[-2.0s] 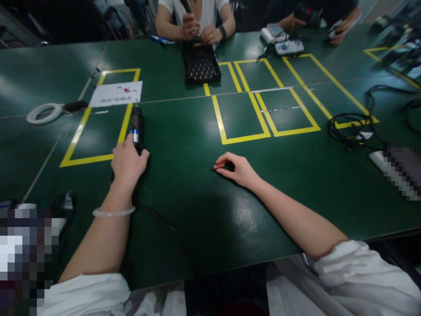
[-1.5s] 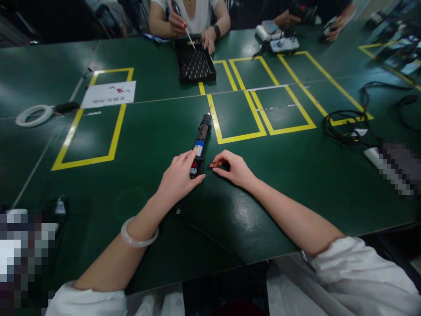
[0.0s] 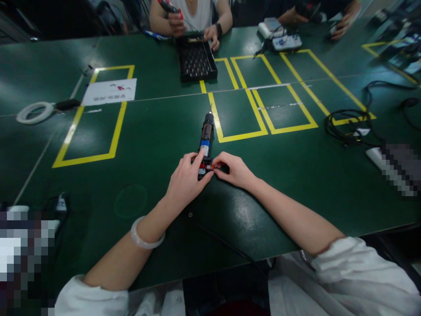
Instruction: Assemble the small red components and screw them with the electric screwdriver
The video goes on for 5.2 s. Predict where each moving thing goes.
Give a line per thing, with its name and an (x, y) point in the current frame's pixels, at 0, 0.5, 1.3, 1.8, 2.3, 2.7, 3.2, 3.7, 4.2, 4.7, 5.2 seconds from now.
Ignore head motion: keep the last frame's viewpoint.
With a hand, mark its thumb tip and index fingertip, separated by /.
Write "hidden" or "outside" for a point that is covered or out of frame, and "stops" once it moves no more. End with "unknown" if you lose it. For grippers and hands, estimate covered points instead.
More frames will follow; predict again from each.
black electric screwdriver with blue label: (206, 144) (206, 143) (173, 140) (104, 131) (86, 132) stops
small red and orange switch component: (210, 167) (211, 167) (178, 162) (111, 149) (92, 149) (145, 137) (214, 165) stops
left hand: (210, 173)/(205, 150) (211, 171)/(204, 148) (180, 164)/(171, 144) (119, 148)/(104, 138) (102, 150)/(87, 150) (143, 138)/(145, 135) (211, 159)/(216, 153) (215, 166)/(214, 165) (215, 165)/(213, 161) stops

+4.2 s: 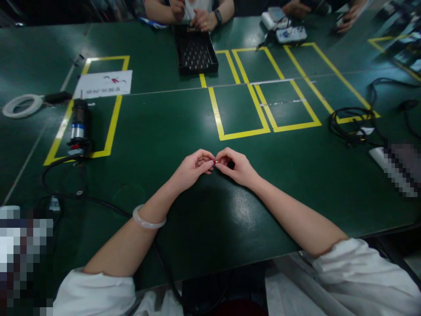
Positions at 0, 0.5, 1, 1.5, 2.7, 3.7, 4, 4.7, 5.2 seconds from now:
black electric screwdriver with blue label: (79, 126) (79, 126) (79, 126) (79, 126) (80, 128) (179, 132) (207, 143) stops
left hand: (216, 164)/(214, 160) (215, 168)/(212, 159) (216, 165)/(212, 159) (216, 167)/(213, 159) (107, 149)/(83, 138) (192, 162)/(179, 143) (212, 175)/(204, 154) (216, 177)/(206, 151) (212, 166)/(202, 143)

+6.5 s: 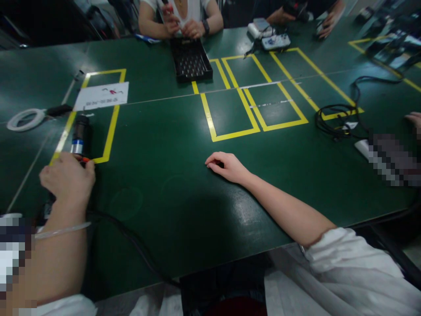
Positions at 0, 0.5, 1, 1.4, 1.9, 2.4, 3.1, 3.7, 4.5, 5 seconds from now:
small red and orange switch component: (85, 160) (180, 155) (206, 166) stops
left hand: (93, 159)/(74, 162) (179, 155)/(183, 151) (201, 161)/(206, 156) (206, 166)/(206, 166) stops

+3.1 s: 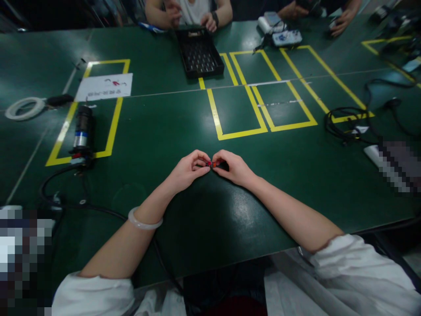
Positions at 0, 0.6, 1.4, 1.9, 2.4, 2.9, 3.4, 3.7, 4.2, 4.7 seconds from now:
black electric screwdriver with blue label: (82, 133) (82, 133) (82, 133) (82, 133) (82, 133) (80, 133) (95, 131) (139, 130) (203, 139) (206, 140)
left hand: (212, 169)/(209, 162) (212, 167)/(209, 164) (213, 166)/(210, 163) (213, 167)/(210, 163) (189, 155)/(189, 149) (104, 153)/(75, 151) (126, 149)/(100, 145) (163, 152)/(142, 139) (211, 170)/(201, 145) (210, 171)/(203, 147)

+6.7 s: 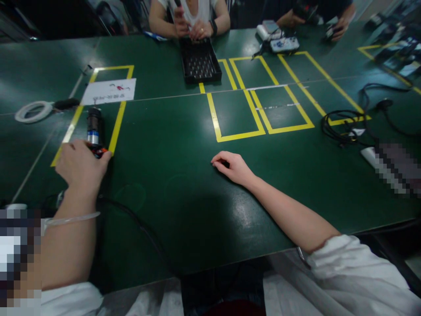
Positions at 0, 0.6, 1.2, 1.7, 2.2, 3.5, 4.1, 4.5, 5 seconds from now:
small red and orange switch component: (102, 151) (176, 151) (211, 164) stops
left hand: (113, 150)/(91, 144) (175, 146)/(177, 143) (209, 160)/(211, 163) (213, 164)/(212, 167) (212, 165)/(210, 164) (212, 168)/(208, 159) stops

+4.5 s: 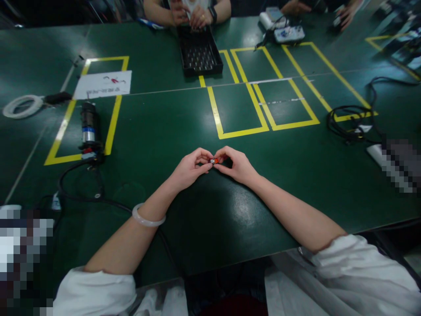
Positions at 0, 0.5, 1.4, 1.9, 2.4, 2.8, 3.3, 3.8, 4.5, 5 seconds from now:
black electric screwdriver with blue label: (89, 129) (89, 129) (89, 129) (89, 129) (139, 132) (184, 134) (213, 138) (213, 137) (167, 132) (85, 131)
small red and orange switch component: (214, 161) (214, 160) (214, 158) (216, 159) (214, 160) (215, 159) (215, 158) (215, 160) (164, 154) (93, 149)
left hand: (215, 167)/(213, 160) (216, 168)/(213, 159) (213, 167)/(211, 158) (114, 145)/(85, 132) unknown
right hand: (215, 165)/(216, 161) (217, 166)/(215, 161) (218, 163)/(217, 159) (217, 164)/(216, 160) (217, 165)/(216, 160) (218, 163)/(217, 159) (219, 163)/(216, 160) (220, 158)/(217, 160) stops

